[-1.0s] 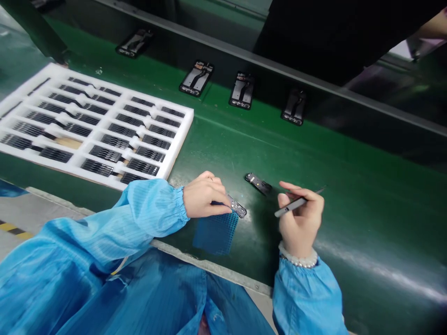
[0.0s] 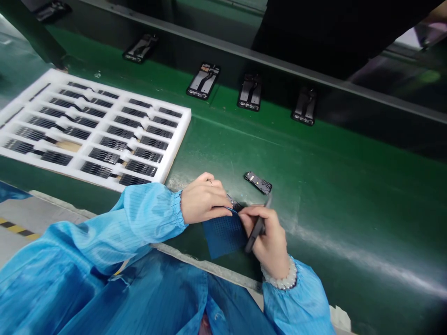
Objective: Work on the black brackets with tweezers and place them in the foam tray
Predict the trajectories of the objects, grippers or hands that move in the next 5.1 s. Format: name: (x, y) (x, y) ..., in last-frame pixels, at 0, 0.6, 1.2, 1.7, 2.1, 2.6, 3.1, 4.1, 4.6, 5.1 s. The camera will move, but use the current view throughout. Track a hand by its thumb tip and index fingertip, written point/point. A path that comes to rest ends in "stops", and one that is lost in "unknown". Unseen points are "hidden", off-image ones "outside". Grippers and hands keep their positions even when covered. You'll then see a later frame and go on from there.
black tweezers: (259, 223) (271, 222) (266, 220) (268, 220) (264, 220) (276, 215) (278, 215) (278, 219) (275, 229) (266, 217)
blue sticker sheet: (226, 233) (217, 236) (216, 236) (216, 237) (216, 237) (214, 241) (216, 239) stops
left hand: (234, 213)/(231, 209) (229, 210)/(225, 211) (228, 209)/(222, 211) (228, 212)/(221, 211) (227, 212)/(219, 212) (229, 217)/(223, 215) (229, 214)/(224, 213) stops
right hand: (246, 217)/(245, 213) (245, 218)/(244, 209) (241, 218)/(240, 211) (242, 218)/(242, 211) (241, 217)/(239, 212) (255, 212)/(256, 208) (257, 211)/(258, 209) (254, 213)/(256, 210) (255, 222)/(255, 214) (253, 216)/(249, 204)

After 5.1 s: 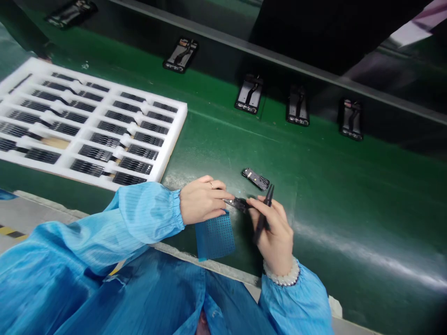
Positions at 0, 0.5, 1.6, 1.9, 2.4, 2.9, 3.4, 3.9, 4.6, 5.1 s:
black tweezers: (263, 213) (245, 199) (289, 190) (279, 212) (266, 214) (265, 214) (272, 211) (275, 203) stops
blue sticker sheet: (215, 235) (217, 232) (221, 228) (219, 226) (215, 231) (214, 232) (214, 233) (210, 237) stops
black bracket: (236, 204) (232, 200) (256, 181) stops
left hand: (227, 212)/(223, 209) (226, 207)/(225, 204) (230, 207)/(227, 202) (231, 209)/(229, 200) (227, 205)/(224, 207) (226, 205)/(222, 209) (227, 207)/(224, 209) (225, 213)/(220, 214) stops
right hand: (251, 212)/(247, 201) (237, 203)/(232, 199) (274, 186)/(278, 176) (267, 209)/(259, 195) (245, 215)/(242, 206) (244, 214)/(240, 206) (252, 209)/(249, 203) (258, 200)/(256, 197) stops

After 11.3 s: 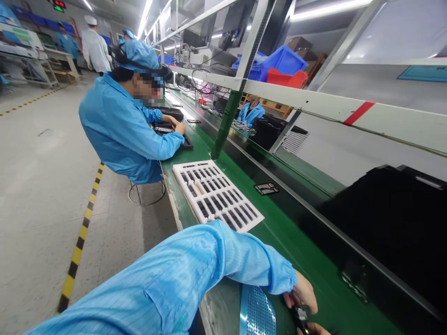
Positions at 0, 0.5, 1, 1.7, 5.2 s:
black bracket: hidden hidden (299, 321) outside (231, 186)
black bracket: hidden hidden (300, 321) outside (231, 186)
black bracket: hidden hidden (300, 321) outside (231, 186)
black bracket: hidden (303, 328) (297, 322) outside (231, 186)

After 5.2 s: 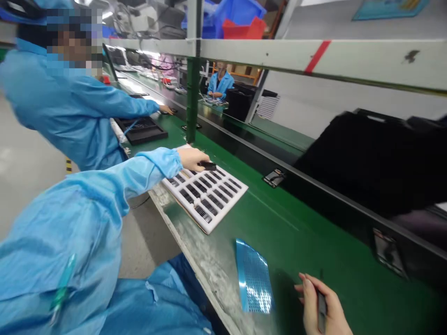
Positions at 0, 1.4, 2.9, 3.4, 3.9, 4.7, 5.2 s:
black tweezers: (321, 305) (294, 294) (315, 333) (299, 325) (319, 327) (313, 329) (310, 326)
blue sticker sheet: (254, 278) (251, 286) (266, 306) (263, 305) (257, 301) (252, 300) (250, 298)
left hand: (202, 170)/(207, 168) (249, 264)/(257, 245) (269, 291)/(275, 283) (267, 288)/(273, 284) (264, 282)/(270, 286) (265, 287)/(261, 287) (265, 285)/(262, 289)
right hand: (304, 283)/(303, 278) (278, 283)/(279, 282) (282, 310)/(297, 305) (278, 302)/(281, 307) (308, 316)/(300, 296) (285, 308)/(285, 296) (282, 307)/(283, 294)

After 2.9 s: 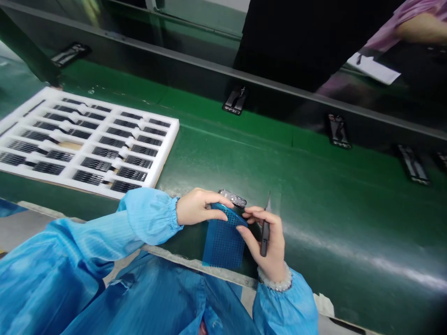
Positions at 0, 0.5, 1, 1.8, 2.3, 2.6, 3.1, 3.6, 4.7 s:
black tweezers: (266, 228) (255, 229) (269, 223) (265, 225) (263, 225) (263, 224) (280, 210) (276, 209) (277, 219)
blue sticker sheet: (225, 237) (223, 237) (218, 236) (215, 237) (212, 237) (211, 238) (213, 243) stops
left hand: (228, 219)/(233, 207) (227, 216)/(231, 209) (224, 211)/(230, 211) (225, 215)/(223, 216) (224, 215)/(223, 219) (223, 215)/(222, 219) (227, 219)/(224, 221) (227, 219)/(224, 221) (226, 218)/(226, 217)
right hand: (241, 226)/(251, 216) (237, 222)/(239, 224) (260, 220)/(252, 207) (243, 223)/(241, 214) (241, 223)/(239, 214) (242, 223)/(240, 215) (262, 203)/(260, 202) (258, 203)/(257, 202) (258, 211)/(259, 205)

